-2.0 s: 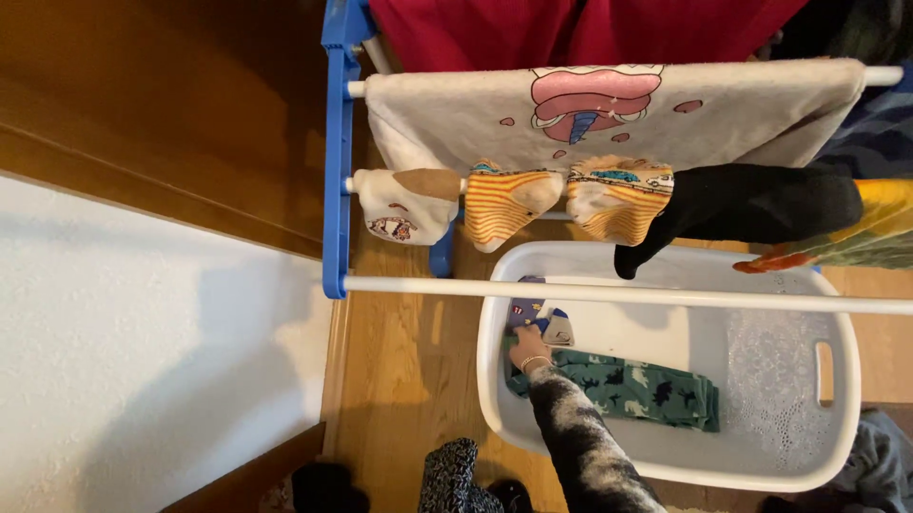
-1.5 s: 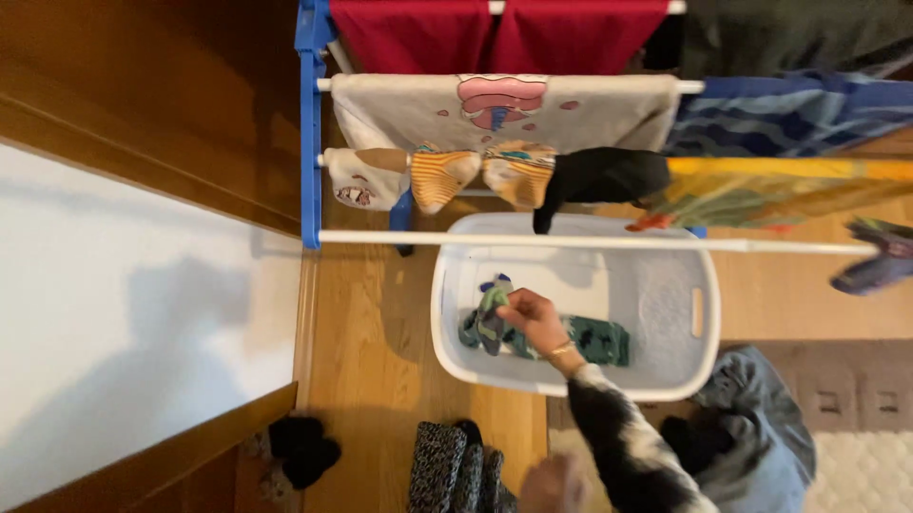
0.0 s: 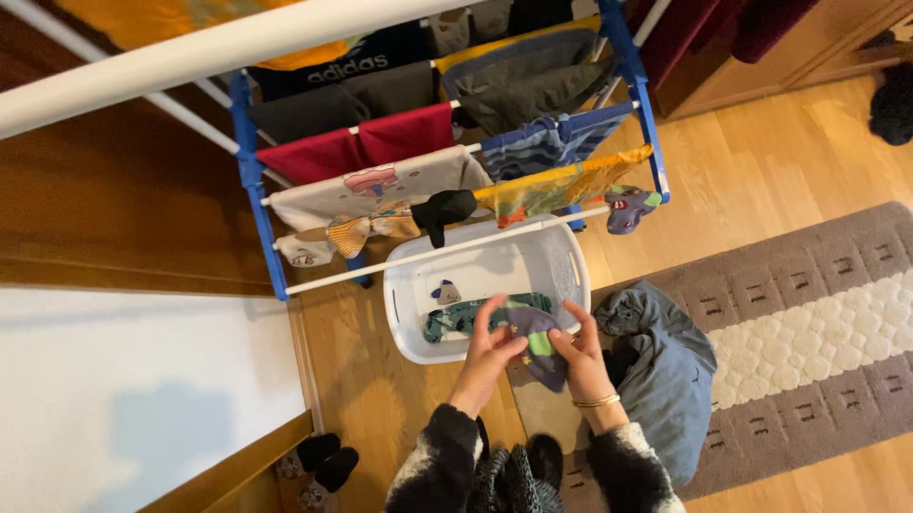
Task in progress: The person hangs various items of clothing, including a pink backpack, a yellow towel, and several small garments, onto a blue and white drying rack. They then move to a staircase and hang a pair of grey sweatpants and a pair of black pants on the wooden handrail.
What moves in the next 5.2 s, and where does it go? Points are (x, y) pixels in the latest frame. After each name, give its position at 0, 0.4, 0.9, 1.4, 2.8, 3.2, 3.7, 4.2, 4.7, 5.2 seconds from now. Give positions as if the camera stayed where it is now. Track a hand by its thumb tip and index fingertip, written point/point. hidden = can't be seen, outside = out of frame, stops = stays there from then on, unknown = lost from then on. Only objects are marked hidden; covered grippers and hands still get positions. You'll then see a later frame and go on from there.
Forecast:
purple and green sock: (538, 345) (548, 248) (567, 216) (550, 229) hidden (631, 225) stops
grey sock with blue heel and toe: (445, 292) (445, 292) (445, 292) (445, 292) (469, 262) (472, 267) (502, 313) (568, 343) (647, 315) (615, 293)
left hand: (526, 336)/(505, 300) (536, 295)/(520, 257) (550, 395)/(550, 388) (543, 394)/(543, 391) unknown
right hand: (549, 333)/(560, 306) (557, 268)/(564, 225) (590, 235)/(583, 210) (548, 236)/(536, 217) (464, 276)/(474, 277) (473, 285)/(479, 280) (522, 319)/(519, 305) (595, 346)/(570, 327) (649, 303)/(649, 305) (621, 287)/(626, 278)

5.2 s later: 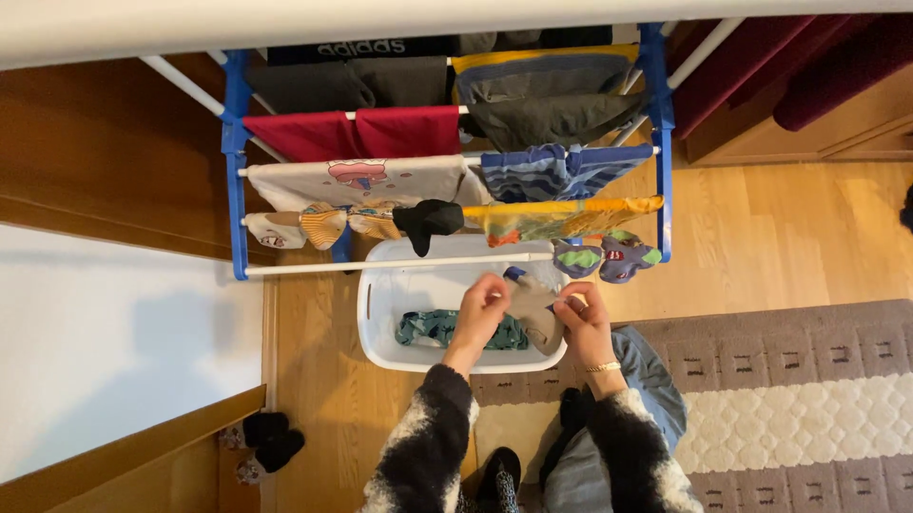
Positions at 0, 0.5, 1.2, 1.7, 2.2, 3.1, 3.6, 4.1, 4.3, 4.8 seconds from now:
grey sock with blue heel and toe: (532, 304) (494, 245) (511, 224) stops
green dinosaur-print garment: (439, 329) (439, 329) (439, 329) (439, 329) (403, 269) hidden hidden hidden hidden hidden
left hand: (509, 303)/(509, 294) (481, 246)/(488, 227) (469, 272)/(473, 254) (473, 424)/(474, 419) (469, 400)/(458, 406) (381, 409)/(389, 349) (321, 453)/(339, 426) (288, 455)/(296, 437) (243, 435)/(256, 414) (279, 360)/(263, 362)
right hand: (553, 304)/(559, 297) (513, 261)/(507, 234) (516, 301)/(511, 288) (502, 318)/(507, 308) (485, 311)/(498, 306) (450, 352)/(464, 370) (395, 458)/(403, 426) (486, 368)/(508, 385) (487, 390)/(493, 363) (478, 354)/(462, 350)

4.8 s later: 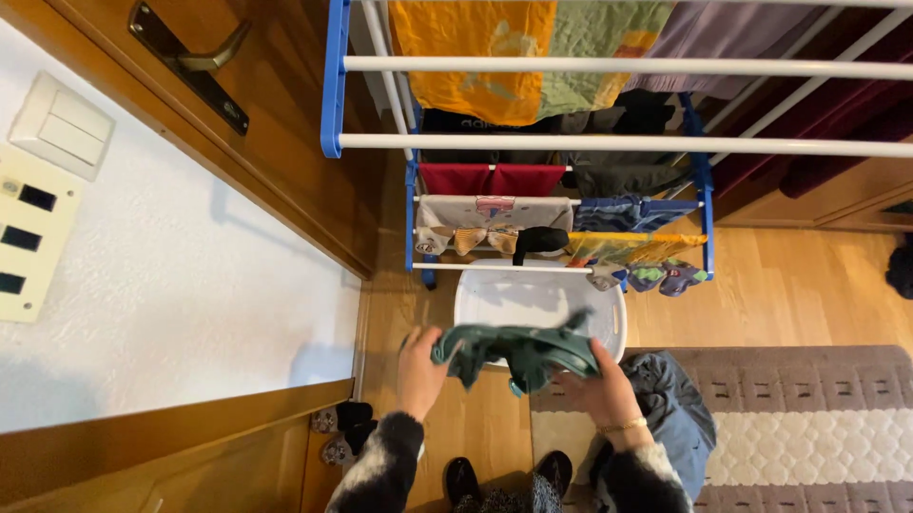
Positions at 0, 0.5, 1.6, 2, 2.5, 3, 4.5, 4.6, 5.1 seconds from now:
green dinosaur-print garment: (516, 352) (517, 306) (525, 305) (509, 319) (477, 321) (496, 331) (460, 318) (454, 320) (479, 325)
left hand: (460, 345)/(445, 347) (469, 306)/(451, 313) (489, 301)/(470, 291) (435, 326)/(430, 323) (418, 341)/(412, 349) (425, 322)/(424, 317) (518, 348)/(507, 337) (520, 340)/(506, 336) (481, 345)/(475, 338)
right hand: (595, 341)/(578, 343) (587, 320)/(574, 321) (528, 305)/(538, 301) (566, 319)/(563, 315) (541, 329)/(547, 315) (580, 319)/(590, 318) (539, 322)/(542, 323) (531, 326)/(535, 328) (548, 335)/(547, 323)

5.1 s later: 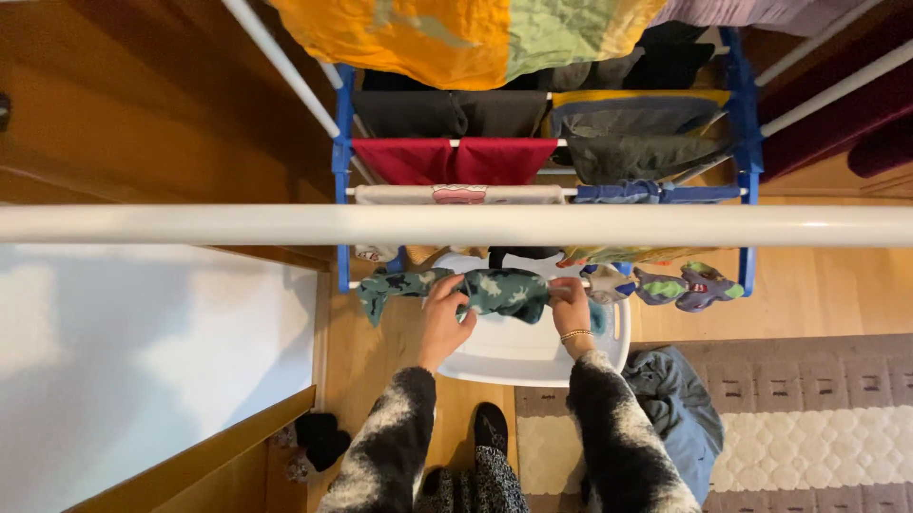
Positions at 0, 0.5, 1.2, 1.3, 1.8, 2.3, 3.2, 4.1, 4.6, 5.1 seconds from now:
green dinosaur-print garment: (464, 292) (490, 299) (439, 285) stops
grey hooded sweatshirt: (676, 413) (676, 413) (676, 413) (676, 413) (676, 413) (676, 413) (581, 388) (588, 504) outside outside
left hand: (470, 310)/(463, 302) (405, 308)/(409, 285) (428, 436)/(429, 430) (428, 444)/(429, 439) (458, 419)/(461, 418) (431, 327)/(429, 340) (469, 406)/(461, 404) (541, 451)/(554, 440) outside outside
right hand: (549, 296)/(549, 283) (569, 295)/(564, 283) (551, 416)/(548, 408) (536, 428)/(531, 420) (524, 441)/(521, 437) (537, 419)/(545, 403) (584, 444)/(603, 447) outside outside outside

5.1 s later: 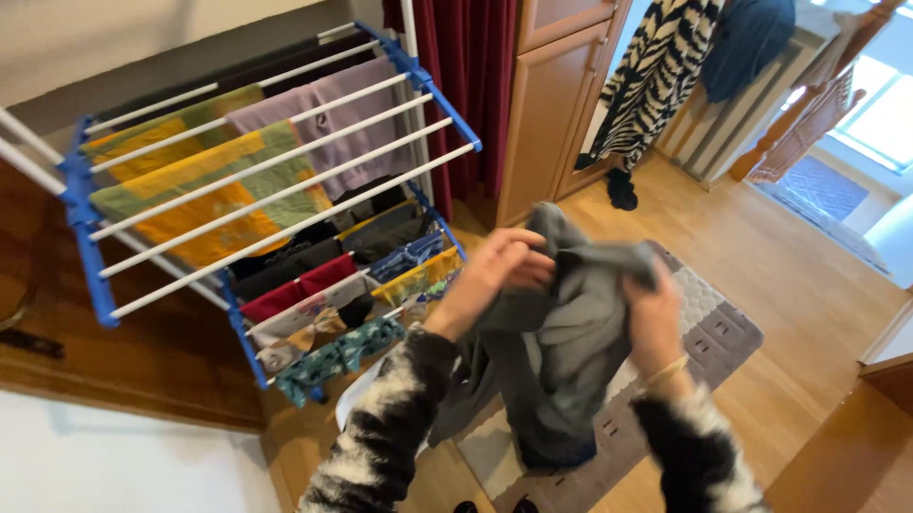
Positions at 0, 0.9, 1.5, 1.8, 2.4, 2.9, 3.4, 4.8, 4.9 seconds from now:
grey hooded sweatshirt: (564, 342) (779, 234) (648, 298) (657, 307) (676, 230) (720, 142) (661, 156) outside outside
left hand: (525, 251)/(536, 246) (578, 340)/(577, 331) (645, 212)/(640, 199) (537, 283)/(521, 279) (436, 219)/(442, 212) (482, 110)/(488, 106) (532, 53)/(521, 29) outside outside
right hand: (622, 272)/(629, 252) (853, 93)/(883, 64) (611, 264)/(619, 260) (664, 189)/(660, 182) (862, 110)/(847, 107) (909, 49)/(891, 54) (791, 111)/(801, 135) (828, 42)/(822, 37) (830, 29)/(828, 20)

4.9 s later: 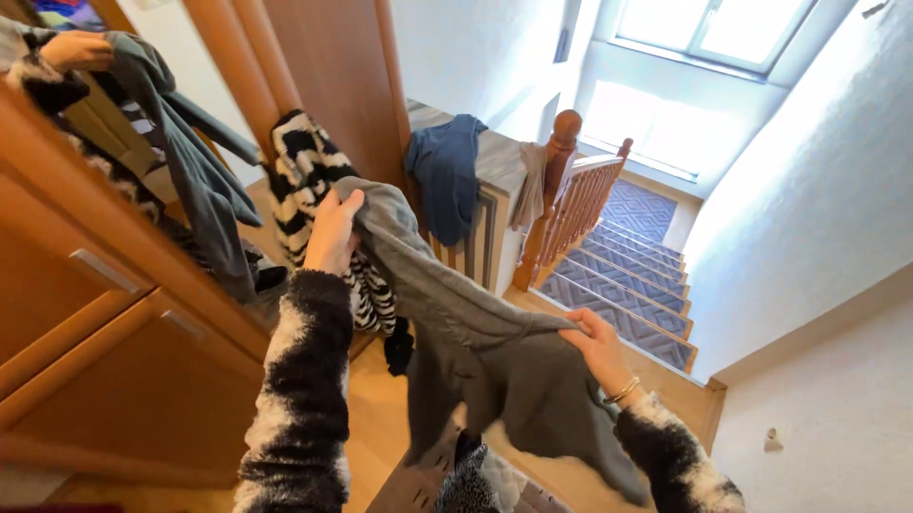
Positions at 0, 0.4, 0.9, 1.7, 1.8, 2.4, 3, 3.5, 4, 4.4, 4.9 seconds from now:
grey hooded sweatshirt: (485, 349) (557, 295) (554, 247) (582, 193) (587, 193) (598, 156) (642, 95) (660, 110) (579, 102) (538, 187) (541, 206)
beige garment: (531, 182) (531, 182) (531, 182) (475, 177) (452, 155) (428, 108) stops
left hand: (371, 182)/(341, 180) (432, 195)/(432, 204) (469, 218)/(464, 219) (437, 165)/(434, 163) (406, 130)/(406, 127) (536, 196)/(533, 230) outside outside (508, 55)/(522, 51) (484, 167)/(491, 169) (459, 225)/(480, 226)
right hand: (564, 331)/(560, 319) (603, 265)/(604, 262) (609, 210)/(608, 207) (621, 174)/(620, 170) (627, 170)/(626, 166) (653, 122)/(652, 119) (717, 131)/(733, 124) (719, 127)/(726, 136) (657, 175)/(658, 167) (604, 224)/(598, 222) (619, 237)/(611, 231)

